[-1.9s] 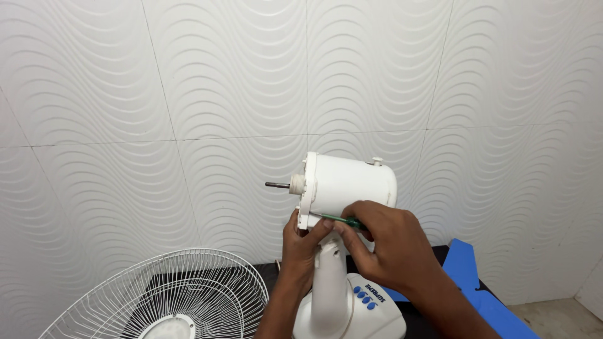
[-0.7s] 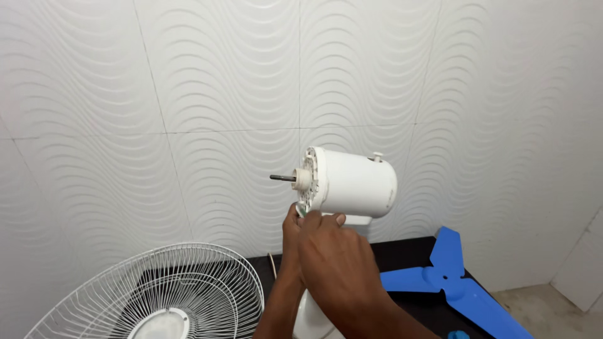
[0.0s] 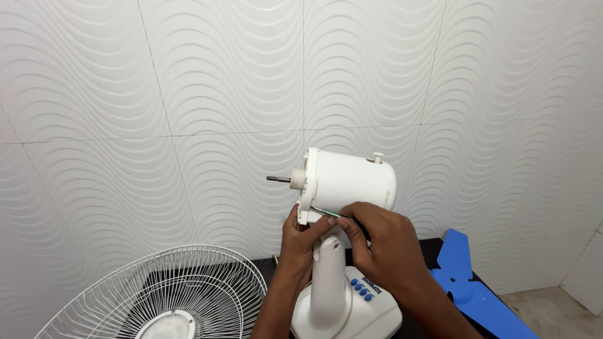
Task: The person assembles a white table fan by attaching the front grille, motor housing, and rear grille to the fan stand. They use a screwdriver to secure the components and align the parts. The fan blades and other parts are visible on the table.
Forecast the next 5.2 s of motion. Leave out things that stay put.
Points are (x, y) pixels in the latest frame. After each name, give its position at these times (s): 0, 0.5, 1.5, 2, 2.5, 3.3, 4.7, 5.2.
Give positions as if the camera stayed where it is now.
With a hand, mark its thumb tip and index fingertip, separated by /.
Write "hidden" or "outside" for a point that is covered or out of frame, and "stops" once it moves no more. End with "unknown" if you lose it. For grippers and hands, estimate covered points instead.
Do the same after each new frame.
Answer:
green-handled screwdriver: (335, 217) (325, 211) (324, 221) (328, 213) (323, 209) (321, 210) (327, 215) (327, 214)
right hand: (343, 221)/(345, 220) (333, 217)/(339, 222) (328, 239)/(334, 220) (335, 218)/(345, 223) (335, 230)/(340, 228) (331, 242)/(340, 239) (339, 221)/(343, 223) (344, 229)/(343, 228)

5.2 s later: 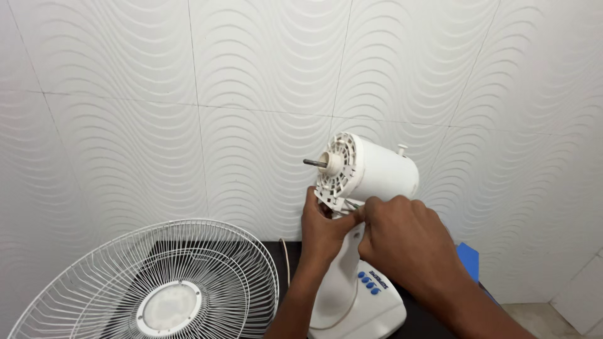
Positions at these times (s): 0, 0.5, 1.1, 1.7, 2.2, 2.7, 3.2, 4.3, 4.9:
white table fan body: (364, 181) (350, 192) (348, 192) (351, 192) (351, 194) (351, 193) stops
green-handled screwdriver: (356, 206) (383, 224) (380, 221) (377, 223) (375, 219) (373, 223) (375, 219) hidden hidden
left hand: (364, 208)/(339, 187) (377, 206)/(331, 195) (374, 203)/(329, 197) (372, 207)/(328, 195) (372, 209)/(328, 195) (369, 209)/(327, 199) (368, 213)/(330, 202) (359, 209)/(331, 206) (345, 231)/(342, 239)
right hand: (373, 223)/(370, 222) (383, 228)/(391, 235) (379, 226)/(389, 241) (379, 233)/(391, 247) (384, 235)/(392, 242) (374, 227)/(368, 235) (371, 222)/(366, 232) (355, 217)/(346, 218) (355, 217)/(349, 202)

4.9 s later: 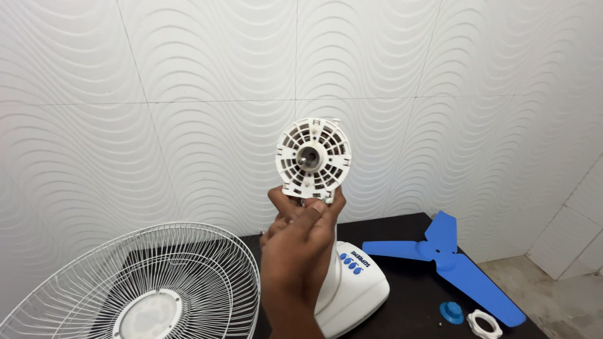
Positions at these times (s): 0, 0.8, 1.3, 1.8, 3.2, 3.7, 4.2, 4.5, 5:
white table fan body: (313, 177) (313, 179) (310, 176) (312, 178) (320, 174) (323, 174) (324, 183) (323, 183) (327, 178)
green-handled screwdriver: hidden (338, 200) (339, 192) (339, 193) (371, 151) (358, 149) (343, 152) stops
left hand: (315, 216)/(315, 224) (335, 189)/(289, 180) (340, 186)/(297, 162) (339, 188)/(305, 171) (321, 191)/(295, 173) (311, 198)/(240, 143) (324, 175)/(285, 115) (313, 175)/(288, 119) (319, 204)/(286, 95)
right hand: (317, 201)/(311, 186) (336, 205)/(336, 208) (339, 198)/(350, 210) (341, 200)/(354, 210) (333, 189)/(361, 146) (332, 207)/(343, 132) (329, 204)/(340, 124) (332, 206)/(340, 127) (336, 205)/(347, 120)

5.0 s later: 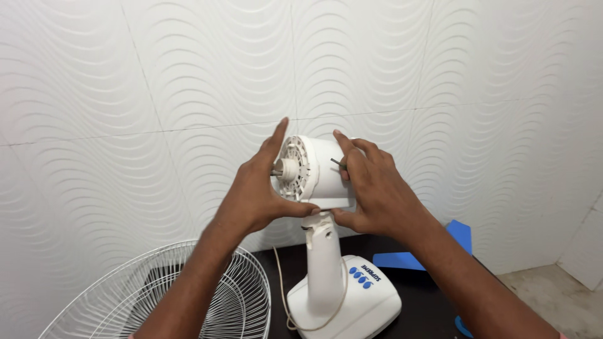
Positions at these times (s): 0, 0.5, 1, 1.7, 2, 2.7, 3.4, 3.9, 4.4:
white table fan body: (323, 190) (318, 190) (317, 189) (317, 195) (318, 195) (311, 196) (309, 201) stops
green-handled screwdriver: (341, 165) (332, 165) (336, 168) (338, 178) (340, 180) (340, 170) (343, 172) (341, 167) (374, 160)
left hand: (317, 215)/(282, 116) (308, 208)/(279, 161) (299, 209)/(296, 190) (280, 120)/(284, 138) (301, 123)/(297, 147) (300, 143)/(293, 153) (303, 173)/(294, 154) (309, 174)/(294, 153) (287, 184)/(278, 181)
right hand: (334, 216)/(339, 135) (330, 214)/(330, 159) (334, 214)/(335, 171) (331, 216)/(326, 149) (338, 214)/(346, 187) (329, 215)/(335, 172) (326, 213)/(340, 177) (323, 212)/(335, 170) (357, 177)/(365, 170)

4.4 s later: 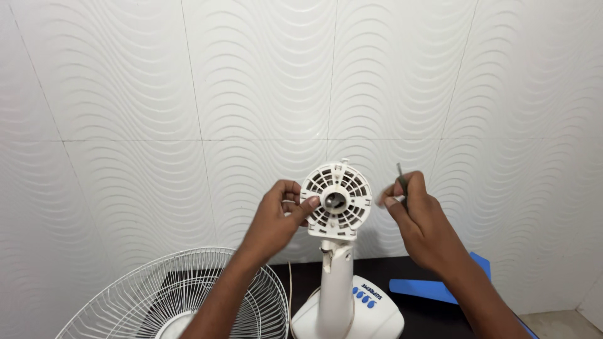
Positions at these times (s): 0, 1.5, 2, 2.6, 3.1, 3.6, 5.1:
green-handled screwdriver: (403, 185) (375, 237) (411, 210) (398, 244) (391, 277) (378, 282) (360, 278)
left hand: (317, 200)/(306, 196) (317, 208)/(316, 203) (299, 199)/(300, 196) (329, 225)/(312, 212) (347, 267)/(333, 236) (357, 257)/(333, 232) (324, 237)/(338, 244)
right hand: (386, 200)/(394, 193) (357, 233)/(357, 218) (398, 205)/(393, 212) (400, 229)/(387, 241) (382, 274)/(376, 262) (366, 280)/(364, 270) (328, 284)/(351, 271)

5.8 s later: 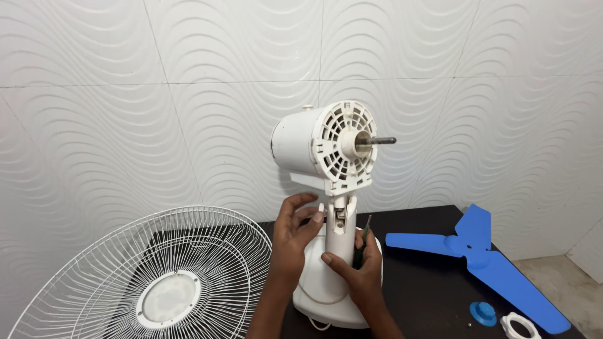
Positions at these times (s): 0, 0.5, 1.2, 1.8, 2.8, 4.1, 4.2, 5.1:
green-handled screwdriver: (361, 248) (361, 249) (357, 205) stops
left hand: (316, 214)/(314, 202) (323, 207)/(324, 209) (318, 213)/(322, 201) (322, 202)/(321, 226) (320, 218)/(323, 203) (314, 206)/(315, 218) (316, 221)/(319, 209) (323, 217)/(326, 207)
right hand: (325, 256)/(345, 237) (328, 260)/(345, 241) (354, 188)/(337, 174) (353, 193)/(341, 176) (353, 190)/(339, 174) (356, 179)/(340, 174) stops

